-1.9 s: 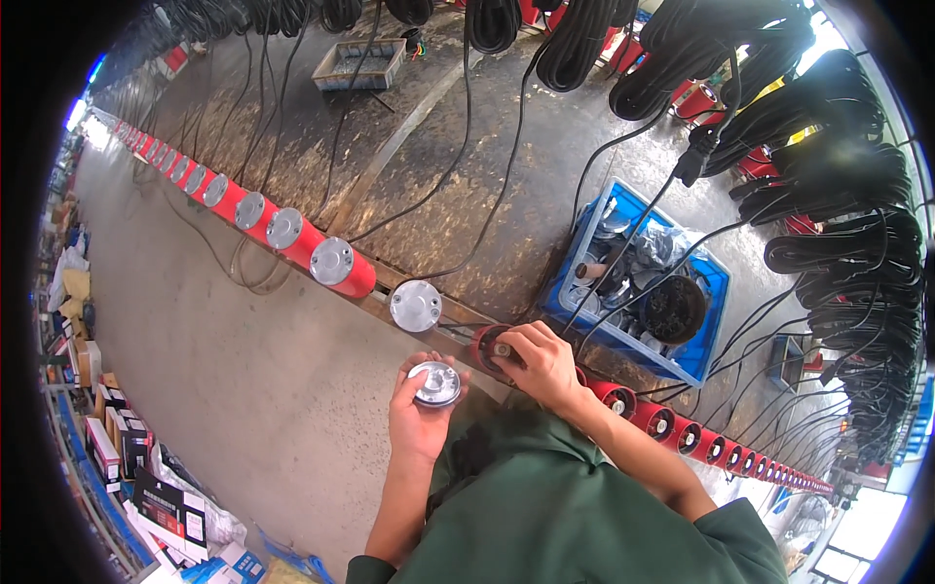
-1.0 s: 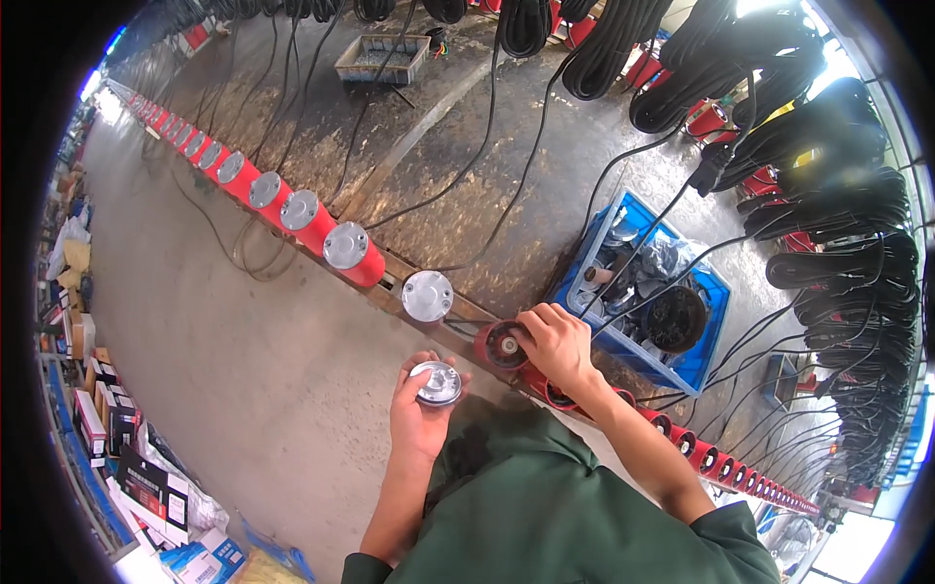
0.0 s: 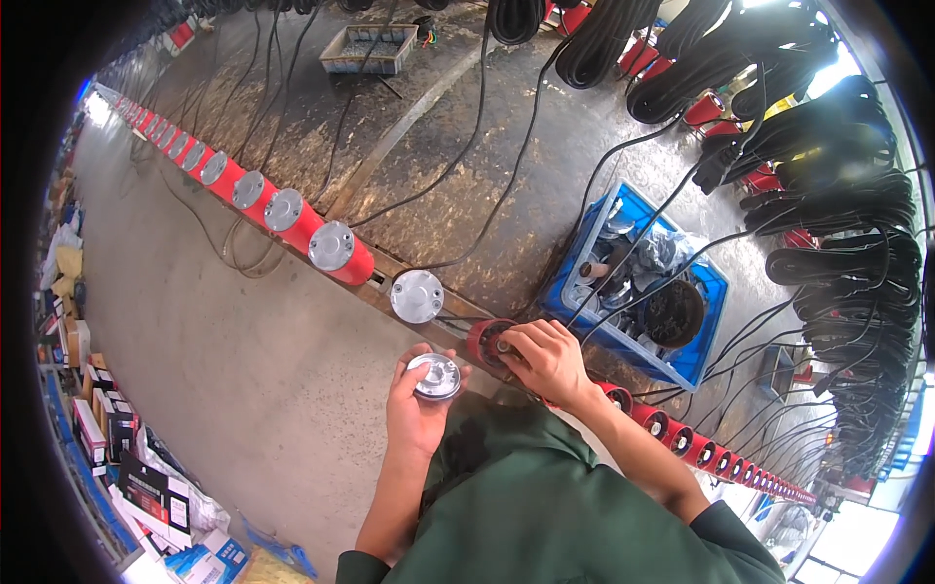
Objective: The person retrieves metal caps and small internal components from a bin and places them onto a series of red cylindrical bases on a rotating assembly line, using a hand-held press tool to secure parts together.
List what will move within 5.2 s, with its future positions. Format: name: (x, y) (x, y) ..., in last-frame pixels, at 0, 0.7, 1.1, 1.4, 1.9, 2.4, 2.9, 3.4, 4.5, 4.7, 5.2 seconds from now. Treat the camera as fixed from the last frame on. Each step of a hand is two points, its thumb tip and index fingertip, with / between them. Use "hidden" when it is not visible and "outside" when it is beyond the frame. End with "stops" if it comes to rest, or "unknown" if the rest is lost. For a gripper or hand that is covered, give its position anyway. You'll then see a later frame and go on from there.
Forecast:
round silver metal cap: (432, 377) (458, 378) (520, 350) (503, 345) (504, 346) (502, 348) (501, 349) (504, 345) (507, 342) (487, 346) (505, 342)
hammer with wooden handle: (605, 272) (605, 272) (605, 272) (605, 272) (605, 272) (605, 272) (605, 272) (605, 272) (591, 271) (605, 277) (544, 361)
left hand: (424, 366)/(423, 347) (435, 367)/(452, 351) (491, 379)/(475, 349) (513, 376)/(483, 310) (515, 375)/(491, 316) (509, 374)/(500, 335) (508, 373)/(502, 339) (507, 373)/(505, 342) (525, 369)/(509, 312) (516, 370)/(484, 309) (525, 365)/(499, 310)
right hand: (509, 359)/(506, 340) (503, 393)/(500, 366) (536, 358)/(541, 340) (522, 345)/(524, 329) (533, 356)/(529, 335) (526, 360)/(524, 339) (526, 362)/(524, 341) (530, 354)/(525, 338) (597, 252)/(594, 259) (606, 291)/(602, 292) (544, 387)/(558, 385)

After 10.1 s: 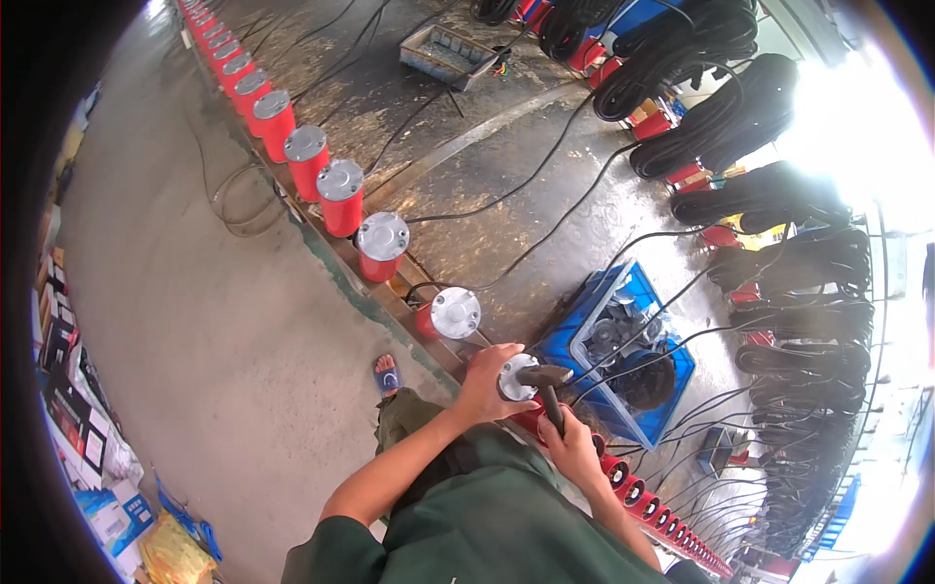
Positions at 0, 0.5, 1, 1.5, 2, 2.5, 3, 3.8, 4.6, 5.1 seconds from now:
round silver metal cap: (519, 378) (516, 380) (509, 382) (495, 370) (475, 358) (467, 355) (499, 369) (521, 387) stops
hammer with wooden handle: (549, 396) (549, 400) (553, 419) (565, 338) (588, 338) (588, 338) (588, 338) hidden hidden hidden
dark-handled pliers: hidden hidden hidden hidden hidden (648, 349) (579, 413) (581, 384) (581, 403) (563, 419)
left hand: (534, 400)/(521, 347) (531, 400)/(520, 353) (519, 402)/(514, 354) (508, 396)/(506, 347) (502, 374)/(482, 339) (459, 348)/(462, 333) (515, 400)/(503, 344) (530, 407)/(527, 357) unknown
right hand: (540, 420)/(547, 420) (543, 427)/(548, 432) (540, 435)/(544, 430) (574, 367)/(569, 368) (640, 370)/(653, 348) (643, 370)/(659, 345) (591, 448)/(600, 409) (606, 417)/(582, 381) (590, 457)/(584, 442) (564, 454)/(559, 458)

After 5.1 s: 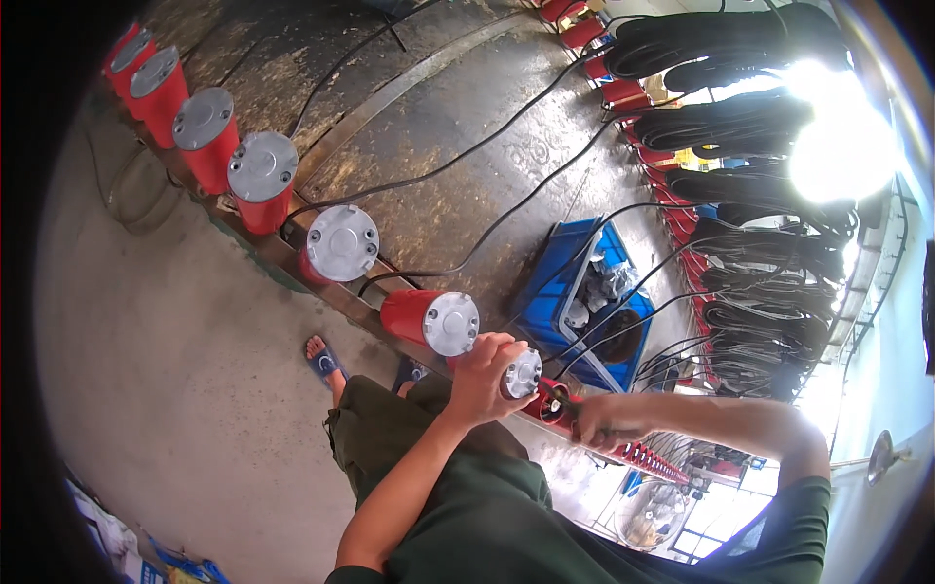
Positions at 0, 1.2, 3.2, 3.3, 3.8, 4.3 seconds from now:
dark-handled pliers: (565, 401) (566, 405) (533, 395) (544, 392) (550, 360) (543, 400)
right hand: (578, 439)/(568, 439) (577, 438)/(575, 428) (569, 401)/(547, 403) (582, 415)/(567, 396) (585, 403)/(579, 374) (559, 424)/(560, 419)

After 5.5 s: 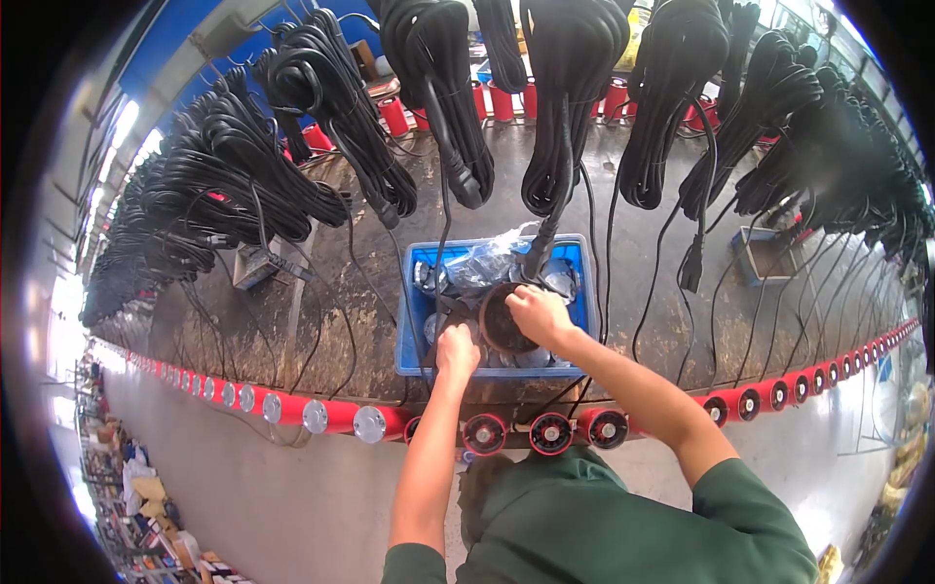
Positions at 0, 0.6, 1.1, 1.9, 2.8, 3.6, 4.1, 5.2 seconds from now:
round silver metal cap: hidden hidden (438, 324) (494, 390) (464, 394) (397, 451) (382, 463) (394, 468)
left hand: (469, 344)/(463, 329) (470, 347)/(463, 338) (447, 343)/(443, 341) (465, 394)/(481, 354) (473, 415)/(441, 366) (390, 455)/(383, 436) (375, 467)/(370, 451) (384, 467)/(381, 452)
right hand: (518, 306)/(518, 304) (522, 298)/(525, 296) (537, 305)/(537, 301) (508, 372)/(507, 360) (489, 411)/(500, 401) (536, 318)/(537, 314) (546, 308)/(549, 305) (443, 438)/(431, 424)

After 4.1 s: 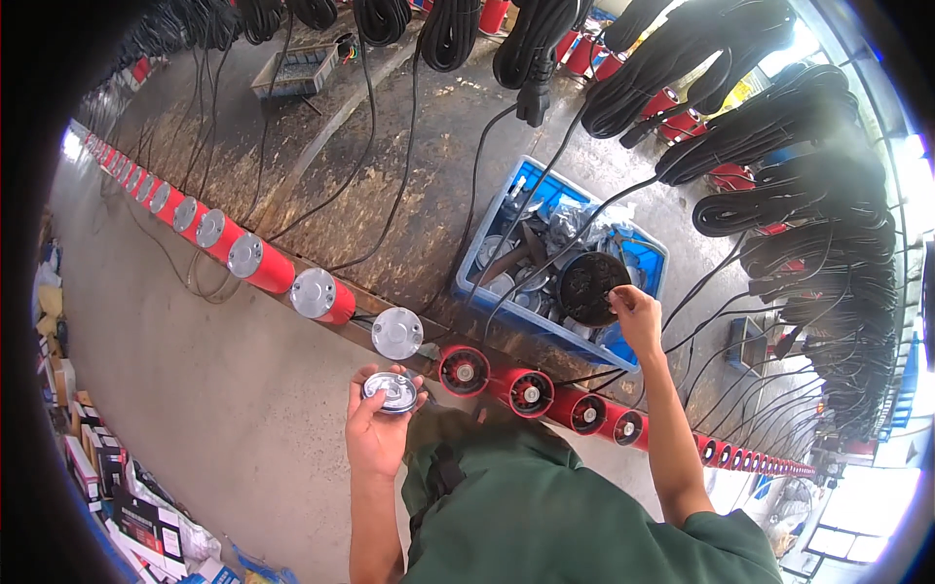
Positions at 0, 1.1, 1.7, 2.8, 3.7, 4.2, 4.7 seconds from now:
round silver metal cap: (389, 391) (401, 401) (407, 397) (482, 373) (463, 374) stops
left hand: (381, 395)/(372, 368) (391, 397)/(387, 374) (399, 392)/(396, 369) (465, 409)/(429, 363) (474, 399)/(454, 353) (474, 400)/(463, 365) (471, 399)/(466, 369)
right hand: (612, 295)/(612, 293) (469, 382)/(468, 362) (470, 385)/(466, 364) (500, 379)/(503, 366) (492, 386)/(490, 363) (492, 383)/(491, 365) (497, 373)/(493, 360)

